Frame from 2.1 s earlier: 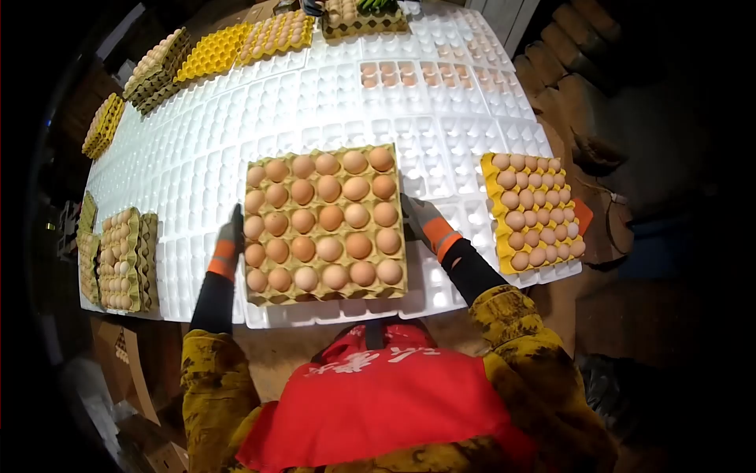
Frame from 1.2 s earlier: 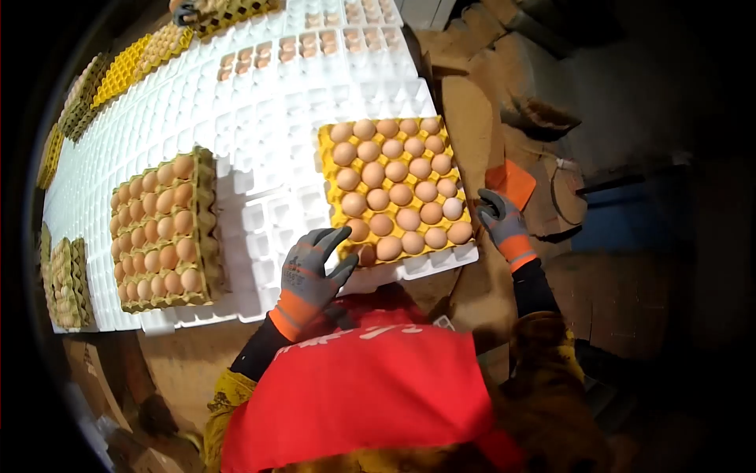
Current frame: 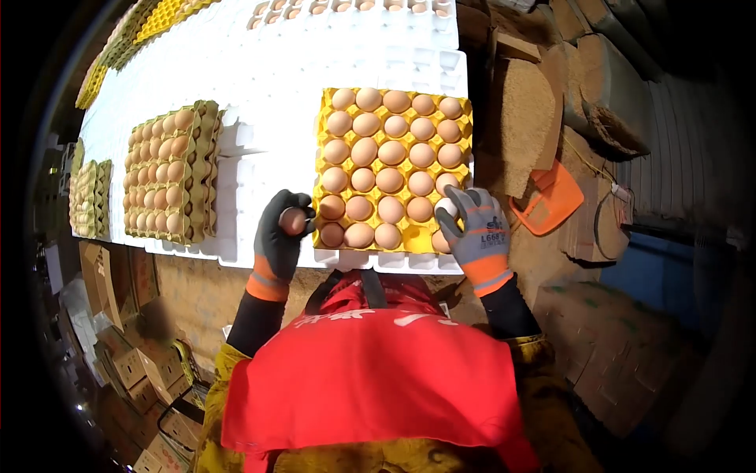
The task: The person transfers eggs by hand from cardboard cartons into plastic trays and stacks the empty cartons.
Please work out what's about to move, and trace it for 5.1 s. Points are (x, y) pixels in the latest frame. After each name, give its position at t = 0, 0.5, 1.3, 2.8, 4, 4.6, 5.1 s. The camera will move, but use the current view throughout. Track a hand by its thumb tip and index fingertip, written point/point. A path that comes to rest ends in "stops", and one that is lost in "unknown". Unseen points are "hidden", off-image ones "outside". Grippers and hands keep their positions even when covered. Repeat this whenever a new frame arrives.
brown egg: (292, 220) hidden hidden (293, 185) (341, 271) (334, 251) (316, 248)
left hand: (280, 200)/(296, 195) (296, 224)/(291, 205) (311, 164)/(303, 138) (308, 165)/(311, 142) (354, 260)/(355, 256) (337, 243)/(341, 233) (311, 238)/(319, 229)
right hand: (440, 215)/(450, 190) (330, 178)/(325, 168) (390, 77)/(380, 78) (401, 169)/(393, 153) (386, 266)/(401, 259) (369, 169)/(375, 158) (382, 155)/(389, 150)

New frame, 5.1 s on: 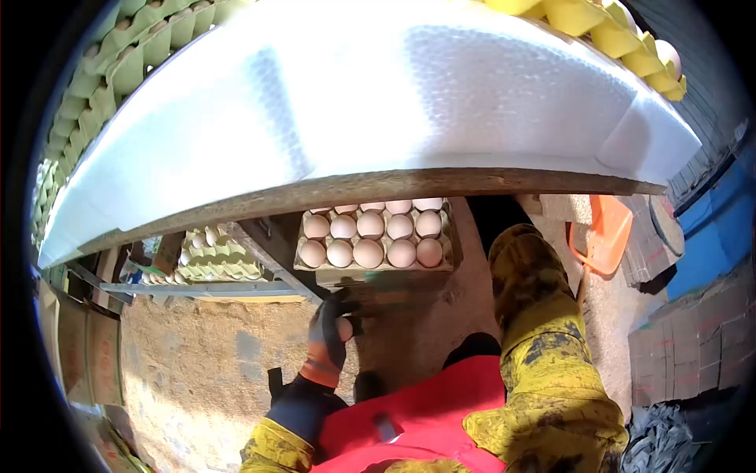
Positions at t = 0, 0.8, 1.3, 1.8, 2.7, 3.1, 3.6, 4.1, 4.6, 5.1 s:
white egg: (628, 30) (628, 30) (628, 30) (628, 30) (628, 30) (628, 30) (628, 30) (627, 25) (640, 17) (640, 17)
brown egg: hidden (673, 57) (536, 368) hidden hidden hidden hidden hidden hidden hidden
brown egg: (344, 329) (347, 304) (349, 294) (354, 298) hidden hidden hidden hidden hidden hidden
left hand: (333, 300)/(348, 289) (324, 278)/(340, 276) (319, 274)/(324, 268) (333, 274)/(337, 276) (412, 407)/(422, 406) unknown
right hand: (447, 142)/(452, 140) (676, 49)/(670, 35) (555, 353)/(540, 293) (406, 131)/(413, 118) (674, 339)/(654, 289) outside unknown

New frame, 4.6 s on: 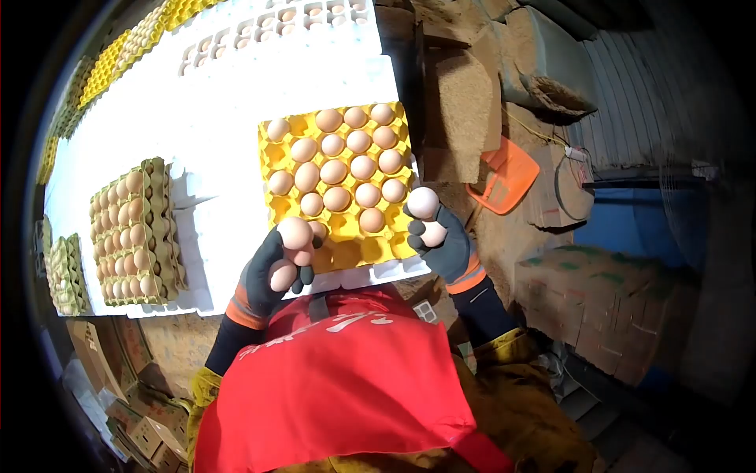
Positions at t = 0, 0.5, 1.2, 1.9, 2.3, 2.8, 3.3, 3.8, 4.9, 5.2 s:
white egg: (423, 202) (416, 210) (432, 202) hidden hidden (338, 8) outside hidden hidden outside
left hand: (282, 237)/(314, 236) (275, 230)/(308, 229) (286, 239)/(300, 221) (246, 68)/(246, 67) (281, 39)/(276, 31) (271, 40)/(266, 35) (245, 48)/(247, 29) (269, 43)/(268, 37) (325, 174)/(334, 168) (364, 185)/(372, 162)
right hand: (438, 203)/(417, 196) (417, 222)/(423, 193) (441, 213)/(432, 186) (329, 37)/(328, 36) (317, 31)/(319, 18) (327, 12)/outside outside (455, 61)/(455, 55) (379, 205)/(375, 176) (417, 158)/(415, 131)

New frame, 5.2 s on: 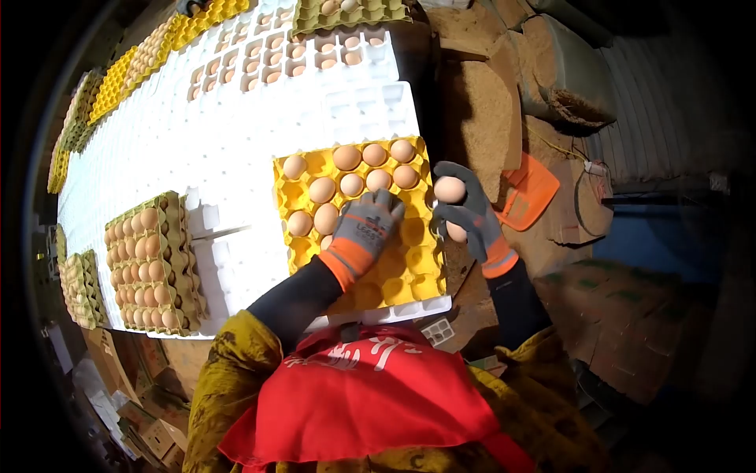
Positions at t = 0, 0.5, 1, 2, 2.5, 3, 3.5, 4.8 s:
left hand: (385, 228)/(392, 205) (380, 180)/(377, 160) (292, 85)/(282, 75) (255, 91)/(251, 75) (339, 155)/(349, 122) (303, 134)/(309, 120) (357, 248)/(364, 236) (306, 115)/(313, 87)
right hand: (439, 208)/(436, 178) (418, 170)/(427, 147) (324, 80)/(331, 63) (339, 80)/(348, 61) (405, 148)/(401, 125) (375, 161)/(377, 131) (359, 196)/(347, 167) (398, 92)/(404, 71)

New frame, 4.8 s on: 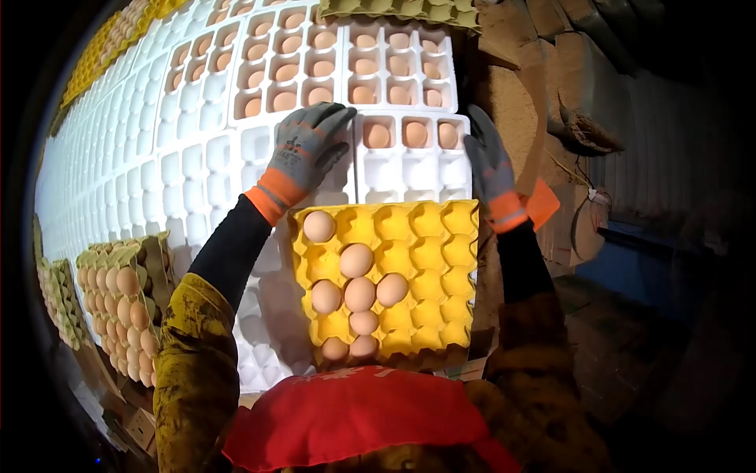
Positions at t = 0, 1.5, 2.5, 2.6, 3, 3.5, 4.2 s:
pale brown egg: (318, 226) (318, 226) (318, 226) (318, 226) (318, 226) (318, 226) (382, 342)
left hand: (335, 146)/(351, 109) (365, 340)/(367, 326) (324, 307)/(321, 286) (316, 326)/(315, 297) (321, 196)/(310, 169) (267, 151)/(263, 112) (293, 380)/(291, 366)
right hand: (463, 139)/(473, 110) (379, 315)/(359, 300) (365, 196)/(377, 155) (375, 186)/(382, 154) (430, 142)/(427, 127) (403, 187)/(396, 162) (352, 367)/(349, 350)

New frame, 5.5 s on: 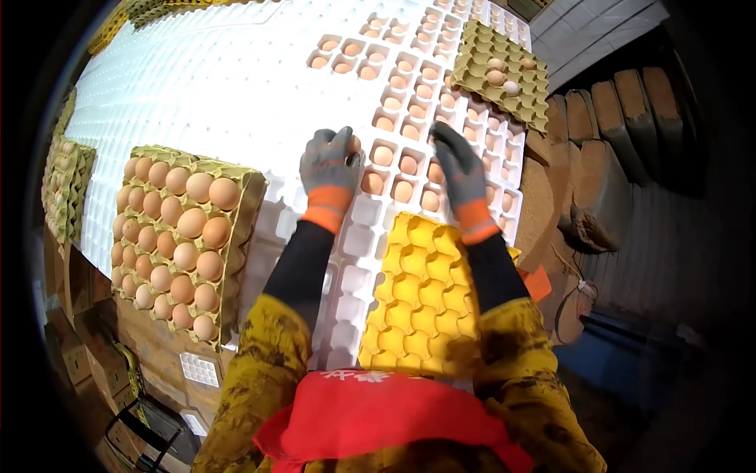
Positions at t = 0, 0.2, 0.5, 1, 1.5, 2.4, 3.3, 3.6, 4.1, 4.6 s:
yellow plastic egg tray: (435, 298) (435, 298) (441, 299) (121, 219) (102, 203) stops
left hand: (355, 153)/(349, 131) (373, 187)/(357, 153) (398, 329)/(382, 290) (72, 309)/(59, 270) (64, 227)/(61, 212) (178, 313)/(177, 294) (226, 304)/(218, 265) (429, 246)/(426, 222) (384, 211)/(392, 193) (155, 273)/(156, 242)
right hand: (437, 149)/(437, 127) (527, 258)/(533, 239) (494, 342)/(505, 328) (353, 417)/(347, 353) (297, 348)/(301, 316) (200, 323)/(197, 293) (373, 291)/(396, 272) (455, 250)/(477, 237) (504, 241)/(509, 224) (228, 270)/(214, 237)

